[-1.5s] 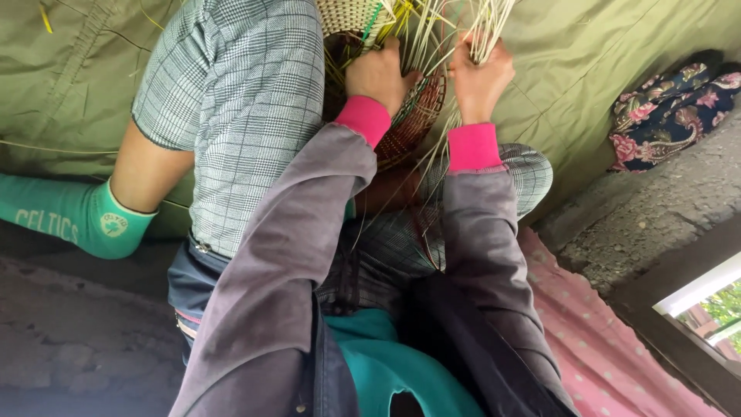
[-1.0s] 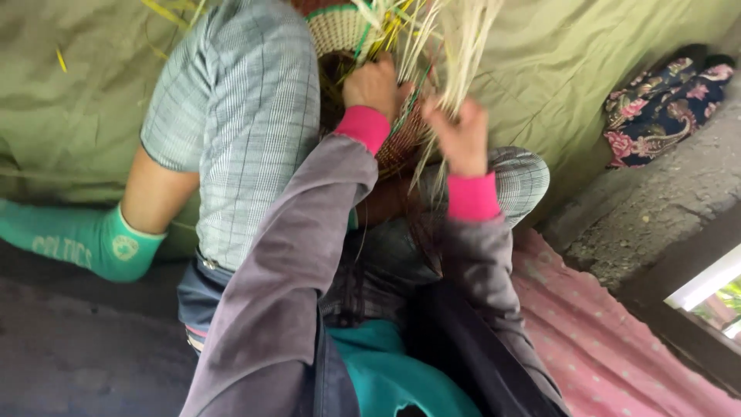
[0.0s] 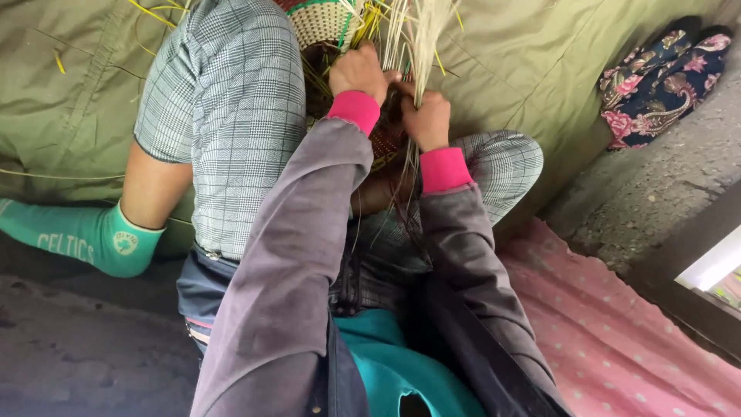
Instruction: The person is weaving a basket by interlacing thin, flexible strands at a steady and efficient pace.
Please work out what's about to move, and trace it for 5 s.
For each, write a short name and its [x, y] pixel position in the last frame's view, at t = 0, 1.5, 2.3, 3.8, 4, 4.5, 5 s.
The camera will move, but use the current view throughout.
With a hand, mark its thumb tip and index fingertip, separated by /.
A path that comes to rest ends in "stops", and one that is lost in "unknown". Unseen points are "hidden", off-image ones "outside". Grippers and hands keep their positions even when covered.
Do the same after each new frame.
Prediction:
bundle of cream strands: [424, 58] [432, 58] [441, 28] [449, 13] [446, 16] [456, 15] [449, 23]
left hand: [398, 75]/[362, 65] [395, 75]/[363, 64] [405, 75]/[361, 53] [367, 77]/[370, 64] [382, 72]/[385, 57] [382, 83]/[400, 69] [411, 76]/[387, 71]
right hand: [409, 102]/[400, 82] [411, 103]/[417, 96] [414, 39]/[427, 60] [436, 30]/[438, 35] [428, 36]/[434, 43] [436, 27]/[455, 12] [420, 40]/[425, 35]

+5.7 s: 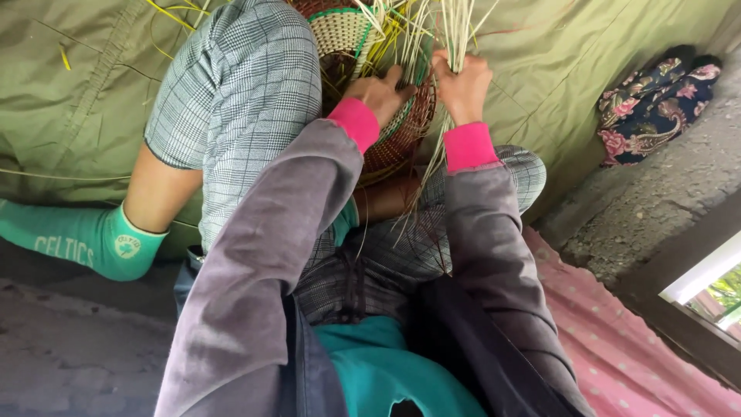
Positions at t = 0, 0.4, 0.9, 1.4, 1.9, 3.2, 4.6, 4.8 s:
bundle of cream strands: [456, 49] [451, 44] [458, 45] [467, 74] [448, 88] [466, 61] [455, 29] [443, 30]
left hand: [415, 85]/[396, 75] [415, 87]/[394, 79] [422, 86]/[398, 77] [416, 89]/[392, 77] [416, 83]/[392, 65] [428, 97]/[399, 73] [418, 88]/[396, 78] [416, 92]/[393, 82]
right hand: [439, 60]/[437, 55] [427, 60]/[429, 58] [428, 52]/[437, 49] [430, 91]/[431, 86] [422, 112]/[419, 106] [437, 73]/[430, 76] [431, 58]/[430, 45] [429, 66]/[429, 54]

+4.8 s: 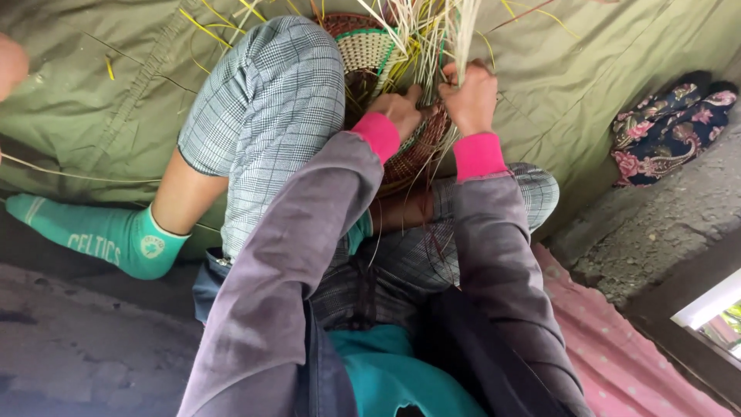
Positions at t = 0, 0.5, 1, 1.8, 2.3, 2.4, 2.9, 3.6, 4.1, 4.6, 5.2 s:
bundle of cream strands: [462, 53] [432, 55] [498, 66] [471, 68] [459, 98] [453, 99] [504, 107] [488, 104] [497, 53] [492, 53] [500, 68]
left hand: [433, 110]/[411, 100] [396, 118]/[428, 114] [433, 114]/[409, 96] [437, 103]/[415, 99] [430, 99]/[407, 93] [436, 99]/[409, 92] [414, 116]/[428, 96] [401, 117]/[429, 100] [434, 109]/[411, 83] [438, 100]/[415, 98] [434, 105]/[424, 98]
right hand: [447, 87]/[448, 75] [440, 84]/[448, 81] [452, 91]/[456, 64] [452, 86]/[455, 84] [436, 134]/[438, 128] [432, 139]/[434, 131] [482, 120]/[480, 104] [450, 122]/[447, 119] [465, 48]/[466, 32] [457, 78]/[462, 78] [466, 85]/[466, 81]

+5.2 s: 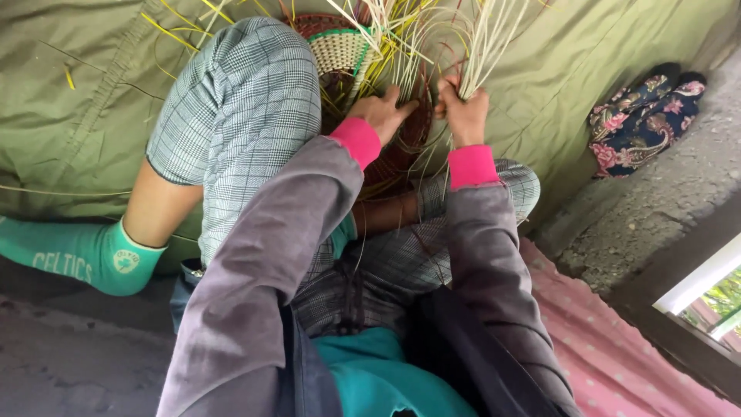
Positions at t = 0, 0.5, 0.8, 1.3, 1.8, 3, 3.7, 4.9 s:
bundle of cream strands: [475, 70] [463, 64] [454, 62] [459, 69] [478, 87] [450, 89] [462, 91] [454, 73]
left hand: [412, 108]/[402, 102] [396, 114]/[410, 103] [414, 102]/[389, 102] [405, 101]/[394, 103] [414, 106]/[392, 93] [381, 119]/[410, 106] [386, 119]/[406, 109] [396, 118]/[411, 108]
right hand: [443, 88]/[442, 84] [436, 85]/[445, 94] [433, 86]/[428, 77] [429, 86]/[428, 82] [449, 111]/[450, 103] [422, 127]/[423, 131] [426, 118]/[421, 124] [425, 98]/[428, 93]

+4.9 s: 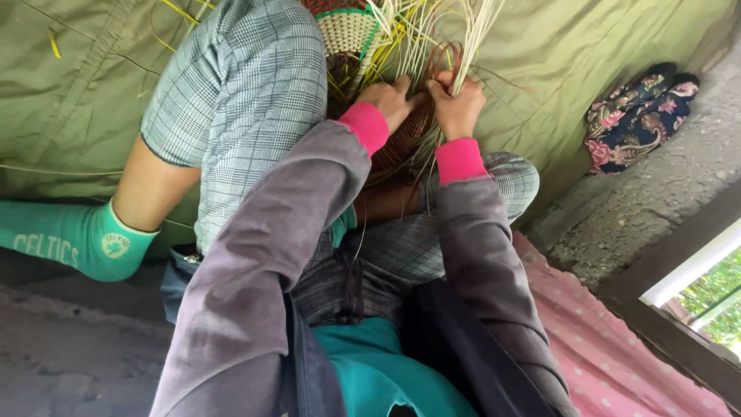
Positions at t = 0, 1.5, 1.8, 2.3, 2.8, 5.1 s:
woven basket: [375, 93] [372, 91] [372, 90] [373, 90] [371, 86] [415, 118]
bundle of cream strands: [467, 60] [473, 63] [477, 77] [471, 79] [467, 37] [436, 105]
left hand: [401, 104]/[417, 94] [396, 110]/[415, 106] [414, 111]/[405, 102] [400, 103]/[424, 93] [425, 98]/[397, 81] [472, 18]/outside
right hand: [434, 85]/[438, 80] [438, 72]/[438, 66] [437, 102]/[442, 101] [433, 115]/[431, 107] [433, 57]/[429, 45] [465, 232]/[458, 224]

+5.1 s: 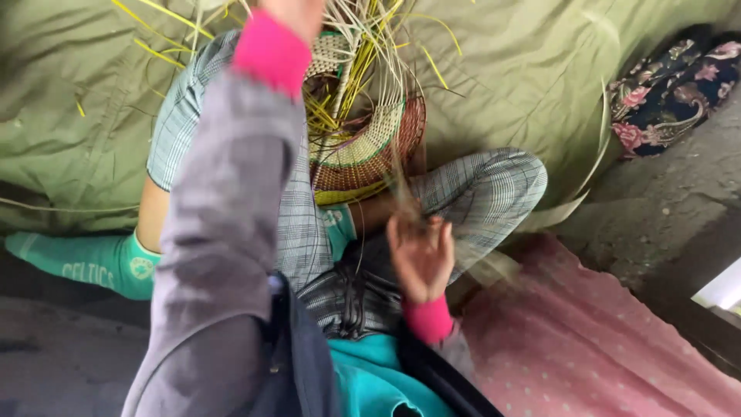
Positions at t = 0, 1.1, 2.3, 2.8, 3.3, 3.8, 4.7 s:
left hand: [384, 24]/outside [362, 111]/[365, 117] [357, 120]/[360, 123] [357, 115]/[359, 120] [354, 112]/[354, 115] [315, 90]/[321, 77] [400, 116]/[406, 102]
right hand: [448, 222]/[438, 215] [419, 105]/[419, 95] [408, 98]/[408, 87] [421, 85]/[409, 89] [410, 95]/[408, 87] [430, 120]/[423, 104] [423, 98]/[421, 96]

